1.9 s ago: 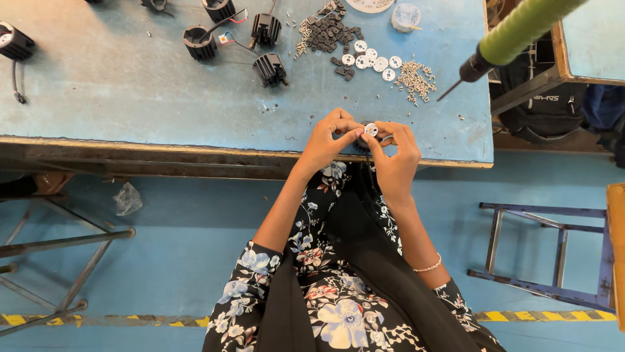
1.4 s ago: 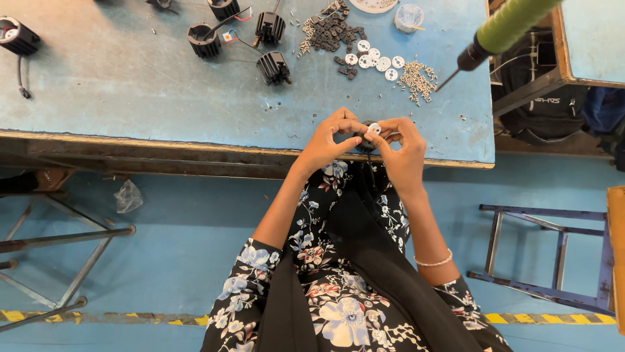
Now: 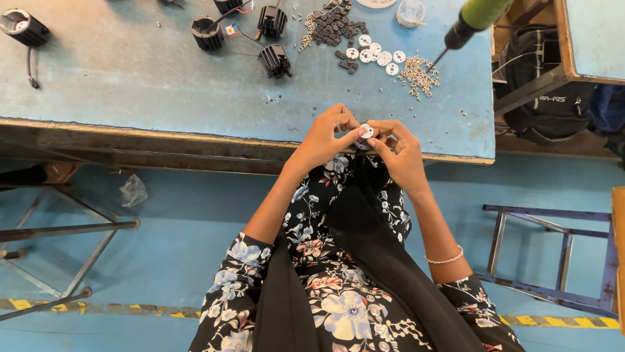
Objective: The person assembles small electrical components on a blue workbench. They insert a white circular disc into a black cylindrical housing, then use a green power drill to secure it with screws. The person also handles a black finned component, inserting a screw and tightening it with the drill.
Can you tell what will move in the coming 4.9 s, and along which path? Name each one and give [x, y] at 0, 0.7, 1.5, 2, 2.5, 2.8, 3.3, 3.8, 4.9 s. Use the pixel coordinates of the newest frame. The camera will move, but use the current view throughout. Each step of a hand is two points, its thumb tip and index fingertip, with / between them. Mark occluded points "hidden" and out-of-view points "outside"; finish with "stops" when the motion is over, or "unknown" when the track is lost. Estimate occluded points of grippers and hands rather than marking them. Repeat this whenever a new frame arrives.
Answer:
right hand: [368, 140]/[368, 124] [376, 137]/[373, 134] [375, 140]/[373, 135] [379, 139]/[378, 135] [379, 138]/[378, 135] [378, 138]/[376, 136] [377, 138]/[376, 136] [376, 139]/[374, 139] [374, 136]/[372, 131]

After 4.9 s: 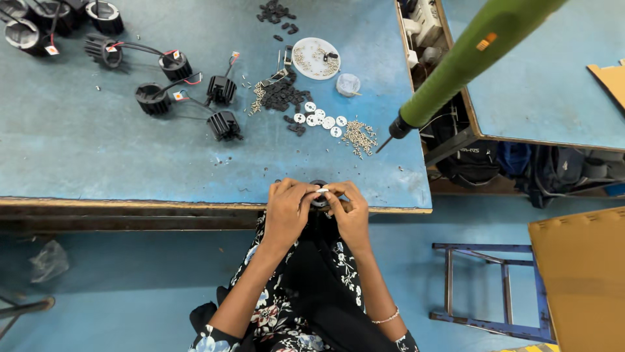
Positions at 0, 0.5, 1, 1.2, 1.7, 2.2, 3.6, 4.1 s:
left hand: [316, 193]/[316, 189] [319, 197]/[312, 179] [328, 216]/[319, 190] [313, 208]/[308, 192] [312, 201]/[304, 201] [315, 203]/[309, 201] [315, 191]/[314, 187] [315, 189]/[311, 185]

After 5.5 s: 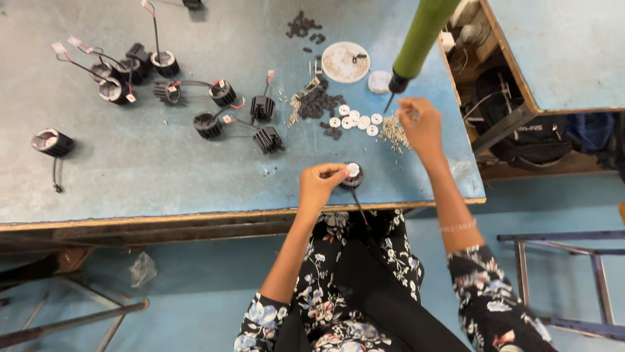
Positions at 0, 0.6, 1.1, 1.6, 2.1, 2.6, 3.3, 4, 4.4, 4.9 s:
thin paste applicator stick: hidden [386, 82] [389, 85] [391, 86] [393, 86] [387, 83] [385, 88] [386, 98] [385, 97] [384, 129]
right hand: [395, 113]/[398, 104] [389, 81]/[389, 79] [390, 82]/[389, 84] [392, 87]/[391, 82] [401, 84]/[399, 84] [393, 81]/[393, 79] [391, 86]/[387, 86] [397, 90]/[394, 88] [399, 94]/[398, 95] [402, 129]/[400, 131]

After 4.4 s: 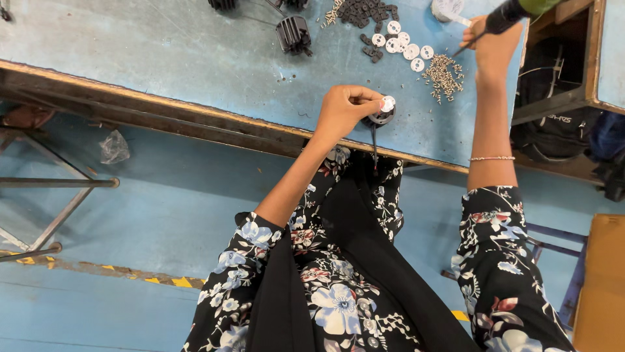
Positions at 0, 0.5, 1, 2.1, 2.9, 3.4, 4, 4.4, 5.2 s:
thin paste applicator stick: [461, 20] [453, 62] [399, 106] [391, 118] [399, 106] [391, 119] [400, 107] [395, 119] [395, 118]
right hand: [477, 22]/[474, 22] [470, 70]/[466, 72] [416, 118]/[416, 112] [399, 137]/[397, 128] [416, 115]/[417, 110] [398, 136]/[399, 129] [415, 118]/[416, 112] [406, 130]/[408, 125] [408, 130]/[409, 125]

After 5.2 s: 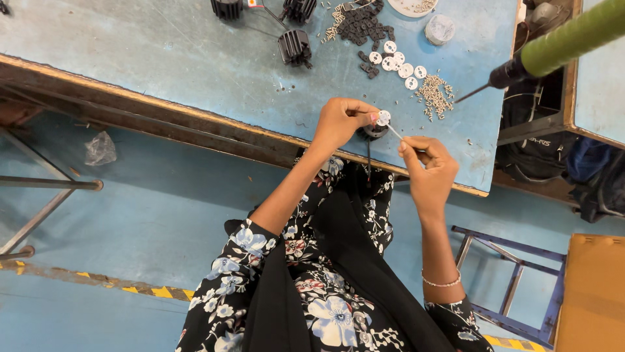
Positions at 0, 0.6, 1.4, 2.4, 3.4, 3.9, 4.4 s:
thin paste applicator stick: [394, 132] [396, 130] [399, 124] [403, 124] [446, 45] stops
left hand: [375, 117]/[377, 114] [374, 117]/[377, 113] [376, 117]/[377, 114] [375, 117]/[376, 113] [377, 123]/[379, 119] [377, 129]/[381, 117] [374, 132]/[378, 120]
right hand: [404, 144]/[405, 139] [404, 142]/[405, 136] [411, 137]/[410, 133] [418, 136]/[417, 134] [410, 130]/[409, 119] [396, 127]/[393, 122] [393, 128]/[391, 124]

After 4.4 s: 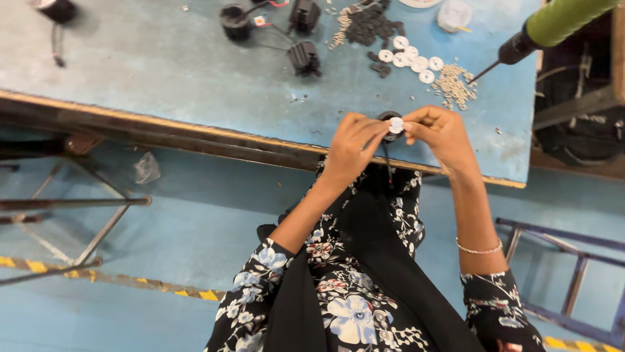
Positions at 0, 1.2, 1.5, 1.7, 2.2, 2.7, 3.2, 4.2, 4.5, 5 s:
white circular disc: [395, 125] [404, 128] [405, 125] [405, 123] [403, 124] [404, 124] [400, 123] [398, 125] [399, 130] [398, 138]
left hand: [384, 134]/[386, 122] [395, 135]/[395, 125] [397, 133]/[395, 125] [399, 130]/[395, 123] [398, 127]/[394, 123] [399, 127]/[395, 121] [395, 126]/[389, 121] [395, 124]/[392, 121] [395, 140]/[388, 120] [390, 159]/[402, 143]
right hand: [407, 127]/[405, 123] [414, 135]/[411, 128] [413, 129]/[411, 125] [413, 126]/[411, 123] [411, 126]/[409, 127] [410, 125]/[407, 126] [410, 123]/[407, 126] [406, 125]/[405, 128] [404, 129]/[404, 131] [405, 138]/[406, 136]

